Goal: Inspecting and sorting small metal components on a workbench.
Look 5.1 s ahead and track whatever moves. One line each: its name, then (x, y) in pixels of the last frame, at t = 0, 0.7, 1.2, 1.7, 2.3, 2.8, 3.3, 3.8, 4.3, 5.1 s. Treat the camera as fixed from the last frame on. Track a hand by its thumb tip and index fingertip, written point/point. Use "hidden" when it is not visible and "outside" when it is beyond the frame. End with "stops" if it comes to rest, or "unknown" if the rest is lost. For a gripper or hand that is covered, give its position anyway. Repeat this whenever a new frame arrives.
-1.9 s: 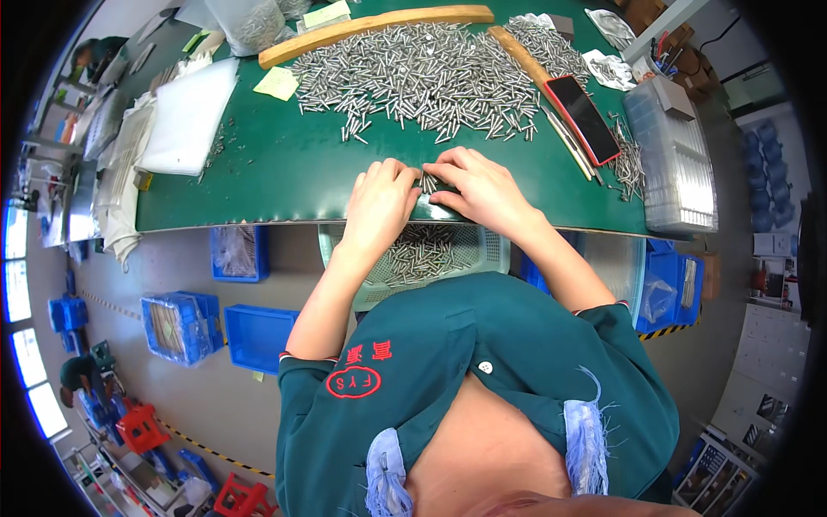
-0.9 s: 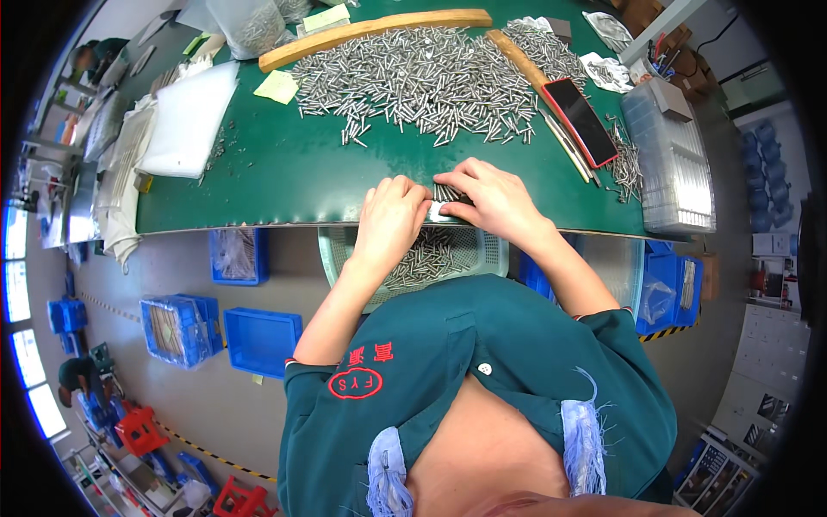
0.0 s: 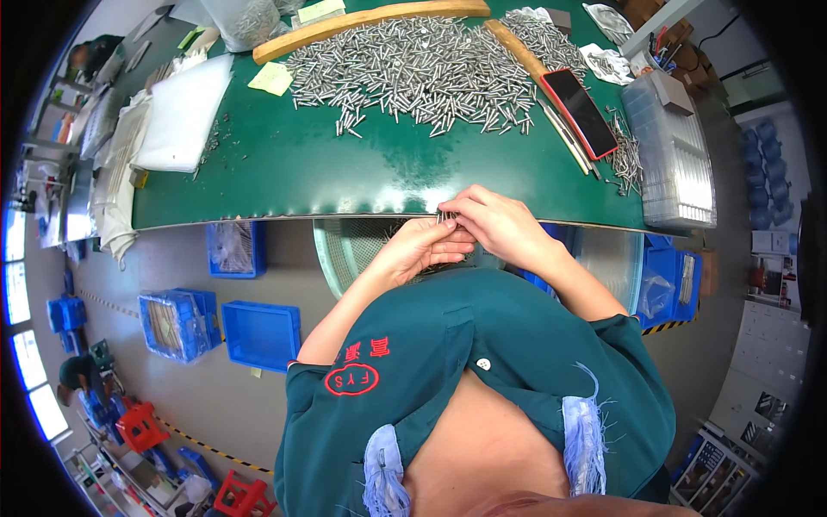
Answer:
left hand: (450, 219)/(464, 228) (443, 216)/(453, 224) (444, 216)/(454, 224) (435, 228)/(444, 230) (348, 155)/(337, 141) (407, 148)/(401, 131) (424, 171)/(429, 161) (402, 140)/(416, 128) (410, 168)/(397, 155) (422, 157)/(418, 151)
right hand: (461, 225)/(445, 206) (457, 213)/(441, 178) (452, 210)/(436, 189) (451, 188)/(438, 197) (449, 218)/(440, 213) (460, 170)/(456, 147) (445, 173)/(444, 158) (438, 181)/(436, 167) (443, 177)/(440, 163) (448, 178)/(433, 155)

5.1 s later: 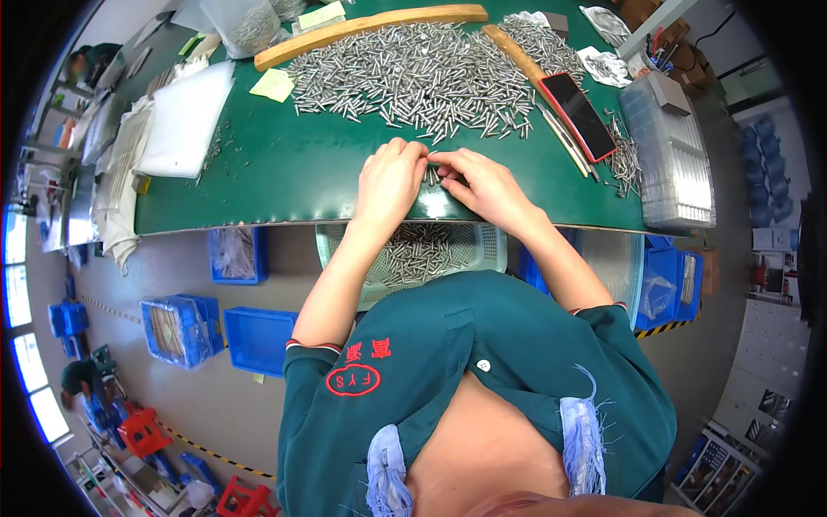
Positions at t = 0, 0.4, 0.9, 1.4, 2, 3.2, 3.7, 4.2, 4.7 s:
small bunch of metal pins: (433, 176) (441, 176) (439, 173) (435, 168) (441, 180) (450, 208) (449, 222) (442, 214) (437, 208)
left hand: (423, 163)/(419, 156) (417, 174)/(412, 164) (431, 170)/(431, 160) (388, 152)/(389, 140) (423, 166)/(416, 156) (440, 228)/(453, 233) (450, 224)/(463, 232) (443, 218)/(456, 223) (441, 212)/(445, 206)
right hand: (449, 184)/(434, 161) (448, 183)/(447, 163) (453, 172)/(456, 165) (454, 172)/(464, 167) (442, 187)/(444, 176) (448, 215)/(445, 200) (457, 238)/(446, 216) (462, 222)/(448, 190) (456, 210)/(446, 188)

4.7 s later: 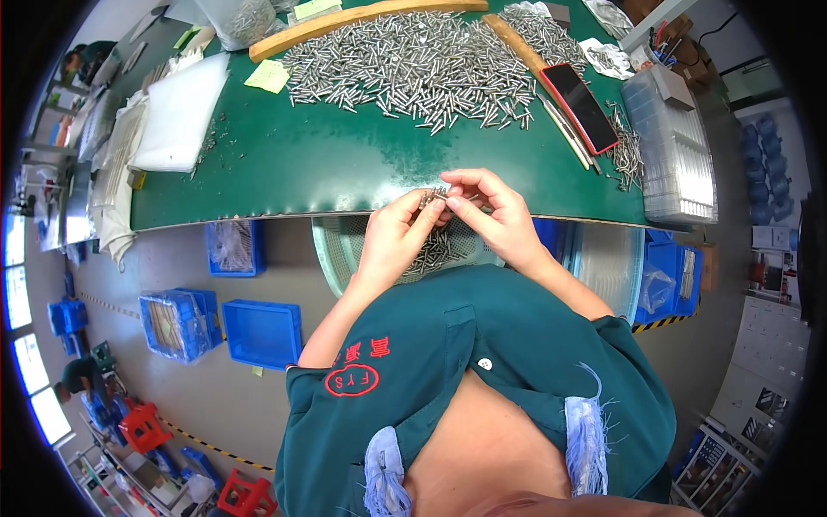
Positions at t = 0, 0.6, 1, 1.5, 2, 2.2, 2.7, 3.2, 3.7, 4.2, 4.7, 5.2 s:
left hand: (439, 204)/(443, 197) (437, 207)/(437, 196) (440, 224)/(435, 215) (374, 156)/(374, 147) (410, 83)/(409, 60) (430, 93)/(421, 64) (417, 155)/(409, 114) (382, 166)/(374, 165) (431, 177)/(423, 172) (442, 155)/(437, 148) (419, 182)/(425, 173) (419, 188)/(423, 179)
right hand: (454, 201)/(444, 179) (449, 206)/(437, 188) (450, 189)/(441, 193) (451, 203)/(445, 205) (444, 125)/(452, 80) (432, 116)/(446, 63) (425, 175)/(424, 119) (483, 177)/(484, 168) (456, 186)/(462, 175) (466, 187)/(466, 177) (460, 187)/(461, 177) (448, 189)/(448, 178)

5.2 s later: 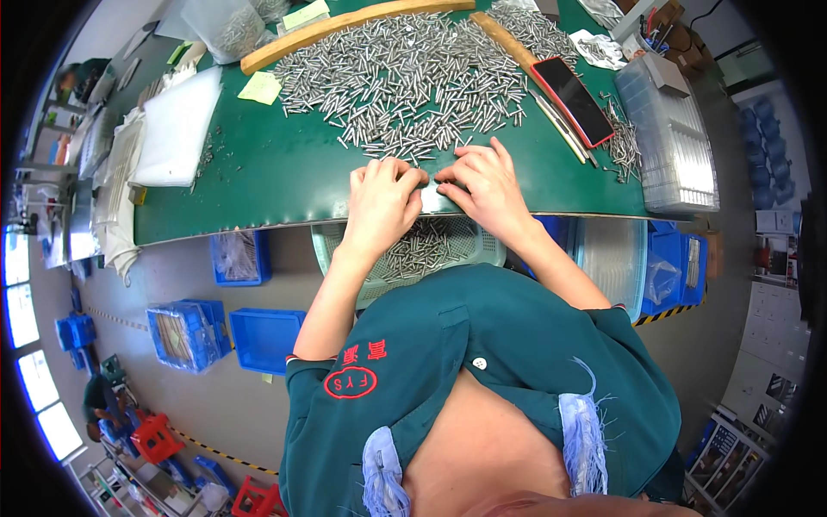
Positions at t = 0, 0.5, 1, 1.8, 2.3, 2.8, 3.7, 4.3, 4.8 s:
small bunch of metal pins: hidden hidden (437, 183) (429, 193) (427, 192) (440, 205) (429, 214) stops
left hand: (415, 191)/(419, 182) (289, 168)/(278, 146) (416, 170)/(406, 159) (421, 205)/(416, 198) (413, 207)/(409, 197) (429, 219)/(451, 219) (435, 219)/(444, 218) (438, 217)/(451, 219) (436, 224)/(444, 229)
right hand: (444, 190)/(443, 179) (441, 190)/(441, 179) (441, 188)/(440, 179) (435, 201)/(433, 185) (434, 202)/(430, 178) (442, 212)/(436, 198) (443, 229)/(428, 204) (444, 226)/(430, 203) (437, 222)/(422, 201)

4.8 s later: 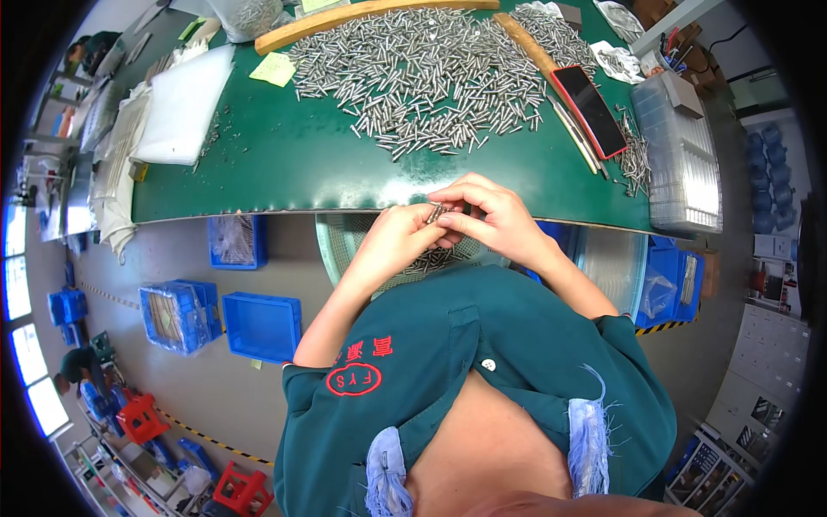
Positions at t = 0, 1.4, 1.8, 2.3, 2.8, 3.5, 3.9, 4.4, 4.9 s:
small bunch of metal pins: (437, 215) (432, 212) (429, 207) (450, 204) hidden hidden hidden hidden hidden
left hand: (444, 222)/(451, 227) (436, 216)/(443, 222) (438, 213)/(445, 214) (436, 224)/(441, 228) (352, 168)/(349, 148) (397, 163)/(391, 155) (406, 174)/(405, 165) (396, 164)/(389, 158) (400, 166)/(401, 154)
right hand: (446, 220)/(433, 198) (550, 47)/(541, 36) (449, 203)/(439, 192) (452, 191)/(438, 191) (451, 220)/(440, 224) (434, 186)/(428, 167) (433, 177)/(436, 167) (428, 186)/(427, 172) (426, 188)/(424, 173)

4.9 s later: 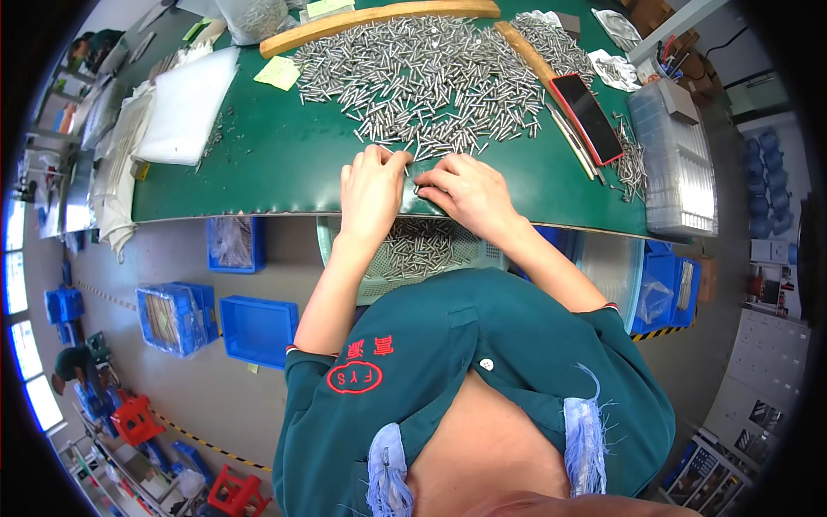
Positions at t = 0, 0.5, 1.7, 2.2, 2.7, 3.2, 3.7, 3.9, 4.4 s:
small bunch of metal pins: (419, 189) (422, 188) (435, 182) (439, 188) (430, 182) (434, 186) (439, 201) (441, 208) (445, 224)
single metal pin: hidden hidden (445, 160) (556, 47) hidden hidden hidden hidden hidden
left hand: (402, 172)/(403, 161) (383, 160)/(377, 147) (433, 192)/(428, 175) (435, 195)/(437, 181) (416, 193)/(415, 176) (416, 205)/(418, 194) (448, 220)/(465, 227) (455, 220)/(468, 227) (454, 226)/(462, 226)
right hand: (427, 194)/(425, 179) (423, 196)/(423, 181) (455, 163)/(449, 156) (555, 54)/(554, 48) (457, 191)/(451, 172) (433, 196)/(433, 178) (454, 235)/(448, 218) (456, 245)/(447, 219) (456, 236)/(449, 214)

